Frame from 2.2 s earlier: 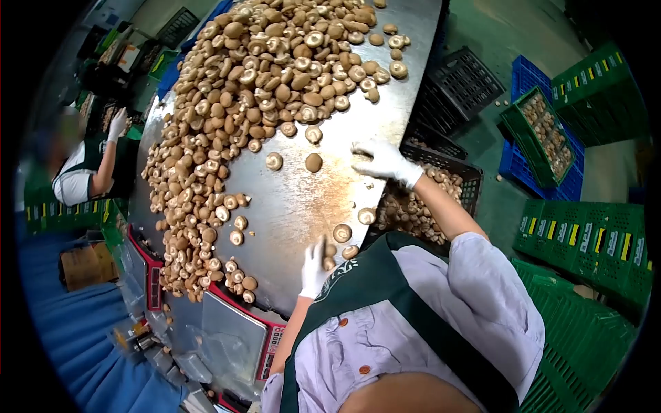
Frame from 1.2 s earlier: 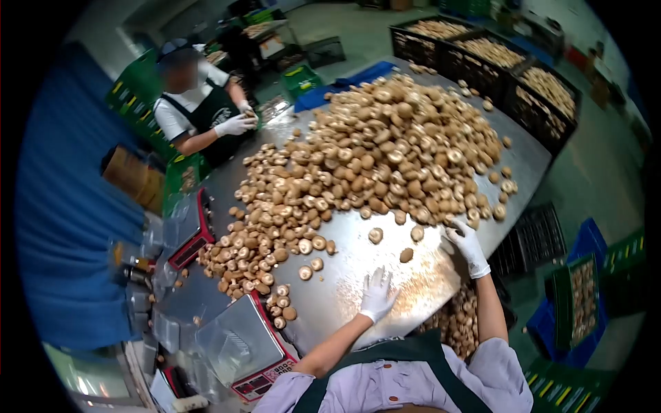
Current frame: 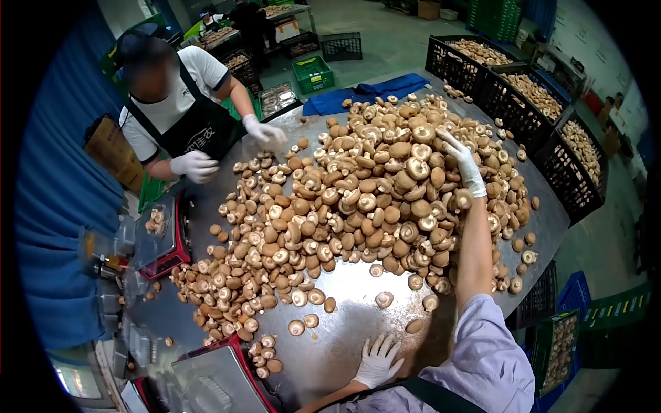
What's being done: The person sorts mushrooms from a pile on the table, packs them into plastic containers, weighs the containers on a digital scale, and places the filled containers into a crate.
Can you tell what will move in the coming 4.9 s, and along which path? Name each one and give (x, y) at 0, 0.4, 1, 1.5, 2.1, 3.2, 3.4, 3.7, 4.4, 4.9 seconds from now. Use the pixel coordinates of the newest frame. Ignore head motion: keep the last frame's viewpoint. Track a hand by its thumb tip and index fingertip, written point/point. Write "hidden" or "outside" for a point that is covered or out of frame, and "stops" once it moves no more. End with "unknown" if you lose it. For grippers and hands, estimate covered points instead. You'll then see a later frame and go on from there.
large pile of mushrooms: (387, 196) (385, 200) (383, 207) (372, 212) (364, 229) (333, 238) (316, 249) (314, 256) (339, 280) (339, 280)
left hand: (401, 360)/(397, 344) (401, 360)/(397, 345) (401, 361)/(397, 345) (397, 364)/(393, 344) (399, 361)/(395, 345) (354, 311)/(337, 287) (320, 303)/(298, 281) (293, 327)/(271, 310) (323, 395)/(294, 384) (329, 369)/(302, 348)
right hand: (443, 143)/(438, 130) (422, 165)/(417, 151) (375, 205)/(367, 189) (329, 256)/(323, 239) (335, 296)/(329, 271) (385, 266)/(395, 240) (333, 285)/(339, 255) (299, 315)/(297, 283) (317, 390)/(302, 375) (347, 366)/(340, 347)

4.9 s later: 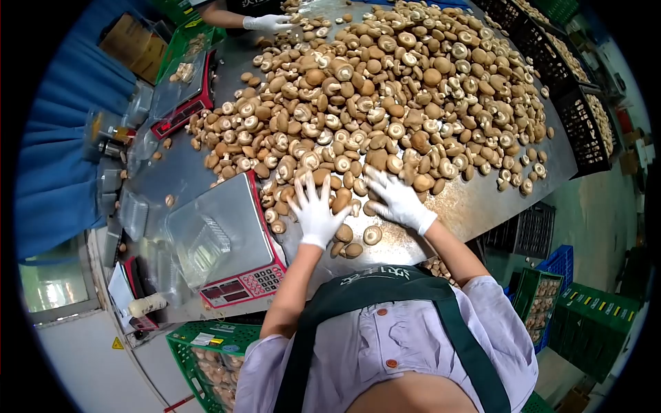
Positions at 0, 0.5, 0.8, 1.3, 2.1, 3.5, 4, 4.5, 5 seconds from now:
handful of brown mushrooms: hidden hidden hidden hidden (313, 200) (345, 224) (300, 223) (199, 243) (197, 255)
left hand: (350, 207)/(326, 176) (334, 186)/(322, 155) (336, 227)/(328, 206) (334, 247)/(328, 230) (320, 202)/(317, 189) (319, 207)/(359, 204) (261, 229)/(292, 209) (197, 249)/(190, 242) (307, 206)/(293, 188)
right hand: (371, 204)/(367, 179) (394, 138)/(400, 113) (380, 187)/(385, 162) (390, 215)/(389, 199) (441, 175)/(430, 170) (396, 181)/(377, 175) (389, 205)/(386, 185) (381, 208)/(378, 193) (356, 202)/(357, 190)

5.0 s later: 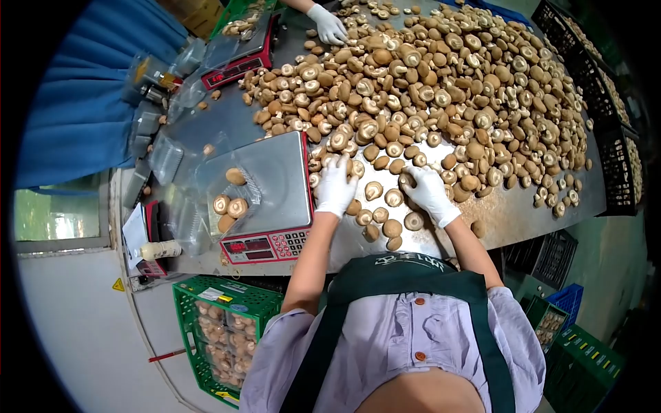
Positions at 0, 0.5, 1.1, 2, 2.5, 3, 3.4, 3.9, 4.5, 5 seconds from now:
handful of brown mushrooms: hidden (337, 181) (356, 179) (378, 198) (371, 180) (372, 186) (228, 185) (245, 188) stops
large handful of brown mushrooms: hidden hidden hidden hidden hidden hidden hidden hidden (351, 159) (371, 195)
few loose mushrooms: hidden hidden hidden hidden hidden (413, 211) (429, 202) (501, 229) (522, 275) (536, 261)
left hand: (355, 177)/(345, 156) (344, 182)/(342, 166) (354, 178)/(353, 168) (366, 181)/(396, 179) (356, 171)/(387, 167) (348, 176)/(374, 172) (233, 186)/(213, 184) (346, 155)/(339, 137) (351, 155)/(357, 146) (376, 174)/(382, 176)
right hand: (403, 183)/(406, 172) (415, 170)/(412, 166) (379, 159)/(385, 139) (385, 175)/(375, 163) (395, 197)/(394, 183) (415, 192)/(407, 182) (437, 192)/(425, 188) (510, 215)/(503, 211) (530, 268)/(528, 264) (551, 257)/(560, 260)

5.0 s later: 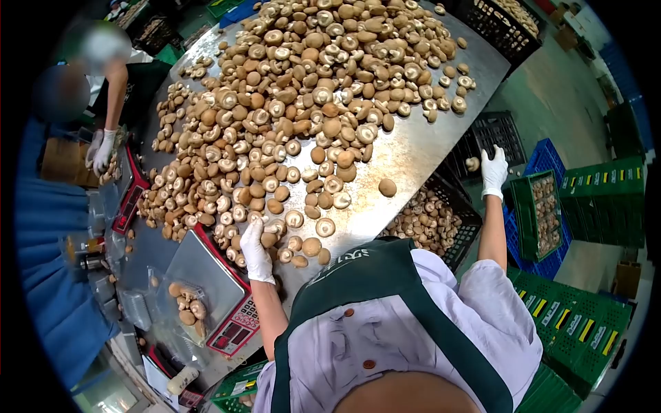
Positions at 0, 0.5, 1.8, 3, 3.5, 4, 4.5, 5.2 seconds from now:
large handful of brown mushrooms: (268, 239) (308, 239) (291, 233) (321, 241) (321, 241) (324, 237) (321, 230) (313, 233)
left hand: (257, 221)/(265, 217) (306, 228)/(312, 215) (258, 224)/(289, 213) (298, 223)/(326, 202) (296, 232)/(327, 216) (297, 220)/(326, 213) (301, 220)/(324, 215) (293, 223)/(318, 214)
right hand: (483, 150)/(495, 144) (376, 192)/(379, 174) (341, 205)/(340, 191) (357, 158)/(352, 142) (343, 157)/(350, 136) (329, 152)/(339, 139) (306, 201)/(301, 187) (344, 131)/(334, 136)

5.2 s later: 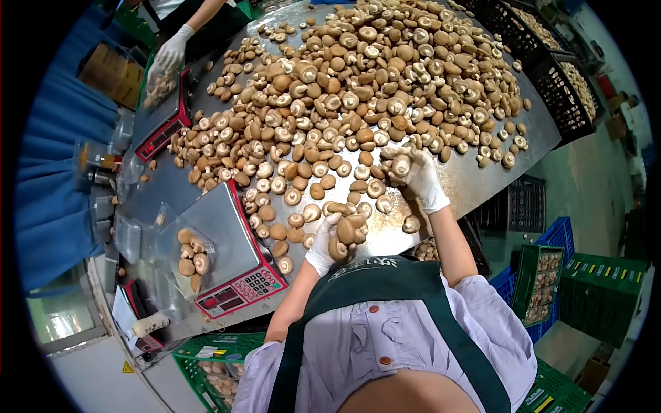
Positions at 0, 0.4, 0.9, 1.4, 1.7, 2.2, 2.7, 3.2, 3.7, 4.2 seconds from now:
large handful of brown mushrooms: (347, 229) (342, 235) (321, 245) (284, 262) (193, 284) (180, 268) (184, 278) stops
small handful of brown mushrooms: (398, 165) (386, 158) (376, 162) (317, 188) (222, 240) (185, 246) (176, 252) stops
left hand: (336, 214)/(361, 214) (329, 220)/(355, 223) (301, 233)/(329, 232) (257, 252)/(282, 246) (174, 289)/(179, 272) (178, 279)/(153, 267) (163, 293)/(149, 285) (147, 285)/(146, 277) (149, 260)/(149, 254) (148, 264)/(148, 257)
right hand: (411, 147)/(400, 148) (388, 169)/(384, 150) (379, 165)/(380, 156) (327, 188)/(314, 169) (227, 241)/(217, 219) (185, 260)/(173, 238) (219, 200)/(217, 187) (292, 181)/(291, 172) (204, 251)/(200, 238) (183, 257)/(176, 250)

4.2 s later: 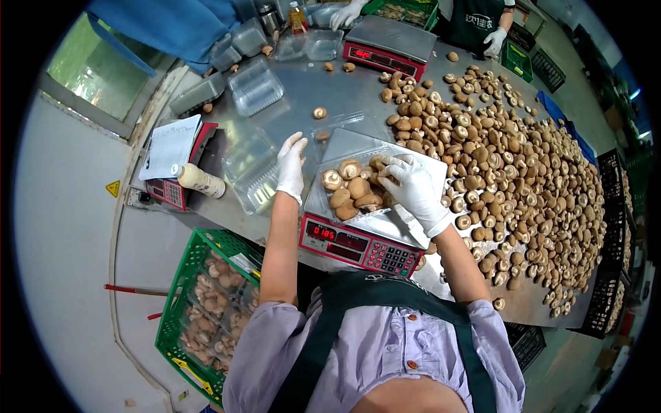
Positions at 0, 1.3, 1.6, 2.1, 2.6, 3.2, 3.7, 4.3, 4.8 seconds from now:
clear plastic clamshell container: (360, 186) (360, 186) (360, 186) (361, 185) (360, 206) (295, 284) (204, 357) (196, 328) hidden
large handful of brown mushrooms: (352, 196) (352, 196) (352, 196) (351, 193) (347, 221) (279, 301) (207, 363) hidden hidden
small handful of brown mushrooms: (381, 170) (381, 170) (381, 170) (382, 177) (383, 199) hidden hidden hidden hidden
left hand: (302, 140)/(300, 132) (298, 134)/(299, 129) (282, 145)/(292, 131) (335, 218)/(330, 210) (320, 245)/(313, 238) (255, 313)/(246, 279) (187, 366)/(187, 358) (191, 327)/(182, 326) (275, 198)/(272, 189)
right hand: (382, 183)/(384, 172) (479, 210)/(486, 200) (457, 195)/(454, 183) (409, 196)/(408, 195) (397, 228)/(398, 222) (316, 284)/(304, 275) (297, 311)/(296, 307) (310, 297)/(310, 292) (367, 288)/(371, 285)

